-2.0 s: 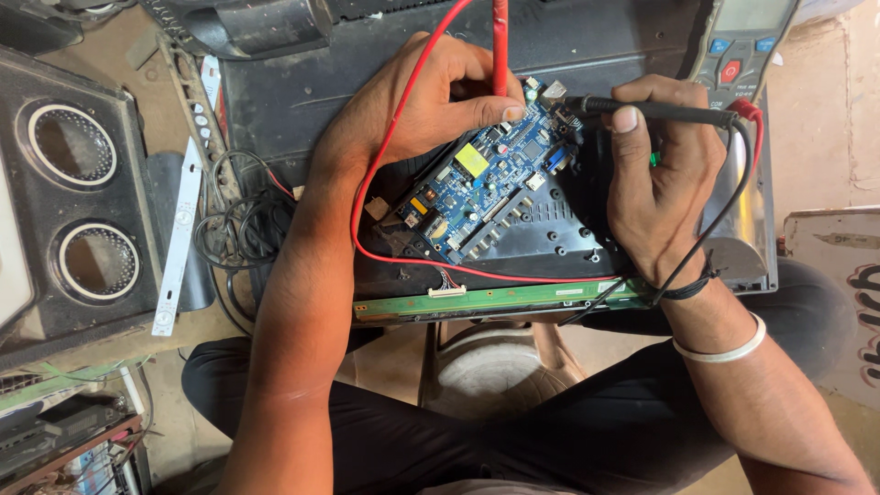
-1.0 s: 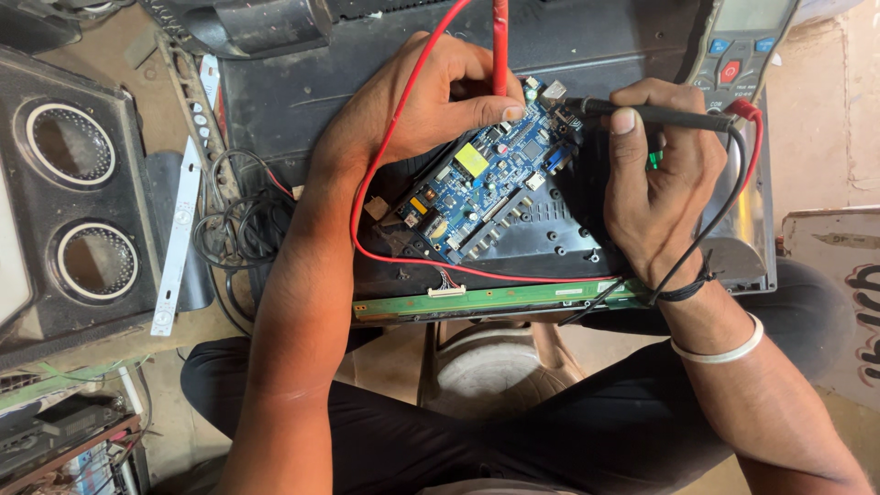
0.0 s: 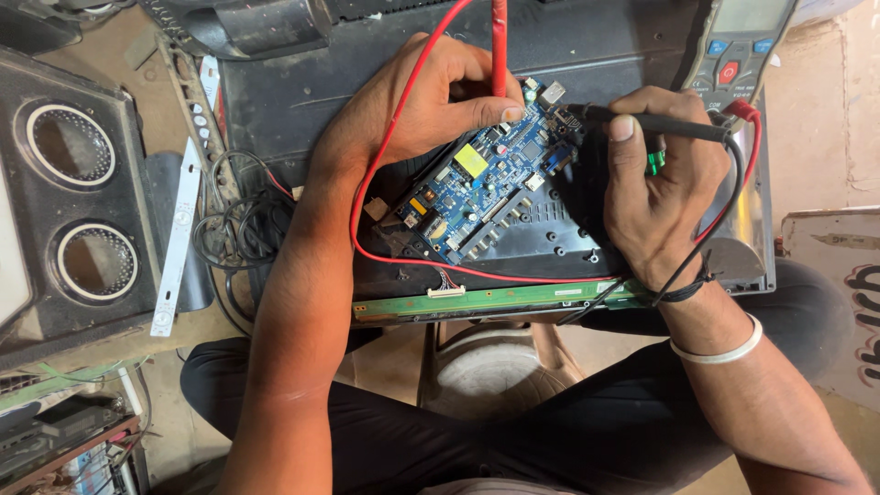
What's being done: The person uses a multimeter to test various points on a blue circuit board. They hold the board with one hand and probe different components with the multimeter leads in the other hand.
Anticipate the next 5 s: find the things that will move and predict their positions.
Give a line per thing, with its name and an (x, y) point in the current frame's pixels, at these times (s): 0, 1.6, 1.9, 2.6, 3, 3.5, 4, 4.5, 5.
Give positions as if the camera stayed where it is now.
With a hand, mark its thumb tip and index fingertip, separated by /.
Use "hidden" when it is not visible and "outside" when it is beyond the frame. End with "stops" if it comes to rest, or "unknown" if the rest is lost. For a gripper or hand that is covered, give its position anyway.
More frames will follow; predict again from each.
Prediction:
black multimeter probe: (641, 121) (634, 127) (617, 127) (617, 137) (587, 157) (640, 129) (618, 142) (609, 146) (633, 124)
right hand: (623, 112)/(625, 116) (608, 120)/(611, 123) (594, 124)/(598, 123) (593, 136)/(595, 129) (560, 159)/(564, 146) (611, 121)/(606, 124) (587, 143)/(589, 140) (577, 145)/(582, 143) (610, 116)/(608, 119)

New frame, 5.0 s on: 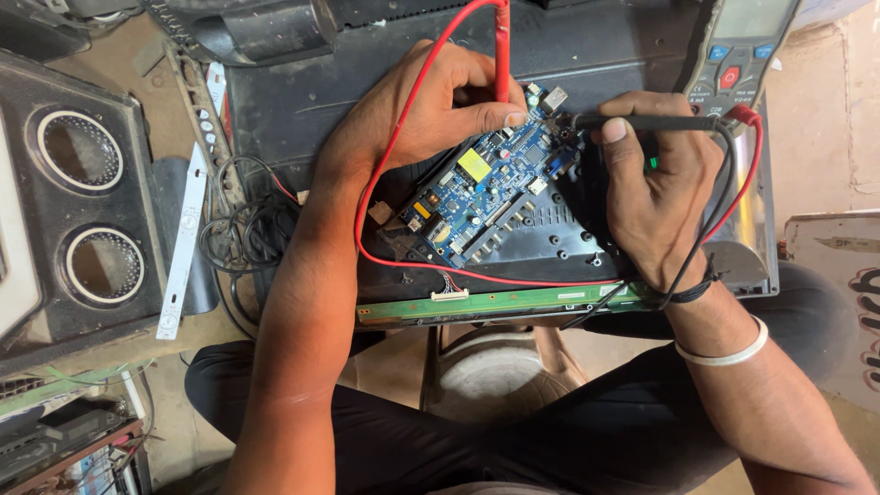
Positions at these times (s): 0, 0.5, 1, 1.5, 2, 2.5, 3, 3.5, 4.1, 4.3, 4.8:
red multimeter probe: (502, 60) (500, 59) (499, 59) (478, 30) (489, 38) (496, 50) stops
black multimeter probe: (635, 122) (639, 123) (677, 149) (621, 147) (613, 143) stops
left hand: (521, 116)/(516, 103) (520, 115)/(516, 102) (518, 117)/(516, 101) (514, 75)/(514, 58) (516, 86)/(518, 57) (523, 91)/(523, 63) (520, 93)/(522, 76) stops
right hand: (612, 115)/(610, 118) (614, 116)/(610, 120) (665, 143)/(631, 142) (607, 133)/(605, 135) (594, 129)/(589, 131) (590, 128)/(586, 129) (586, 133)/(584, 131) (591, 130)/(587, 134) stops

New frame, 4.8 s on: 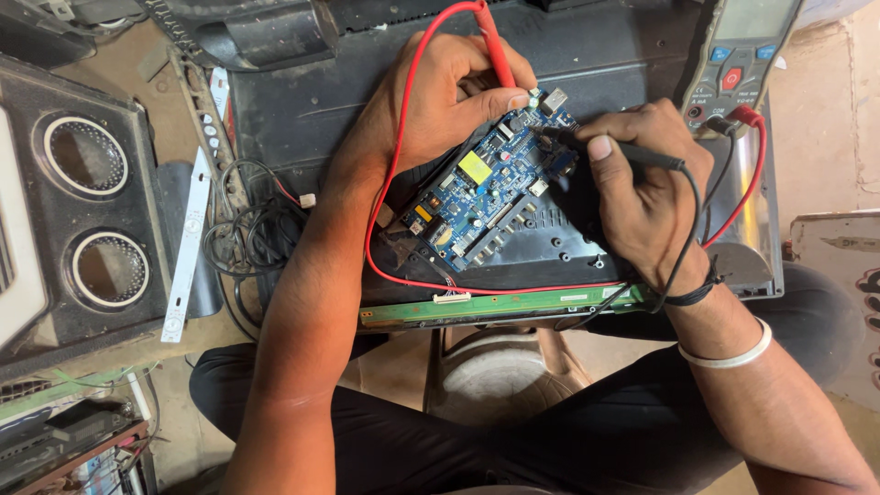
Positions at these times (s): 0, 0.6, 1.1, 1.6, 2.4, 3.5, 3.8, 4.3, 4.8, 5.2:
black multimeter probe: (612, 147) (614, 145) (618, 147) (618, 146) (637, 130) (618, 144) stops
right hand: (595, 135)/(592, 139) (596, 133)/(594, 138) (597, 133)/(594, 135) (598, 130)/(595, 134) (630, 115)/(621, 127) (598, 129)/(596, 133) stops

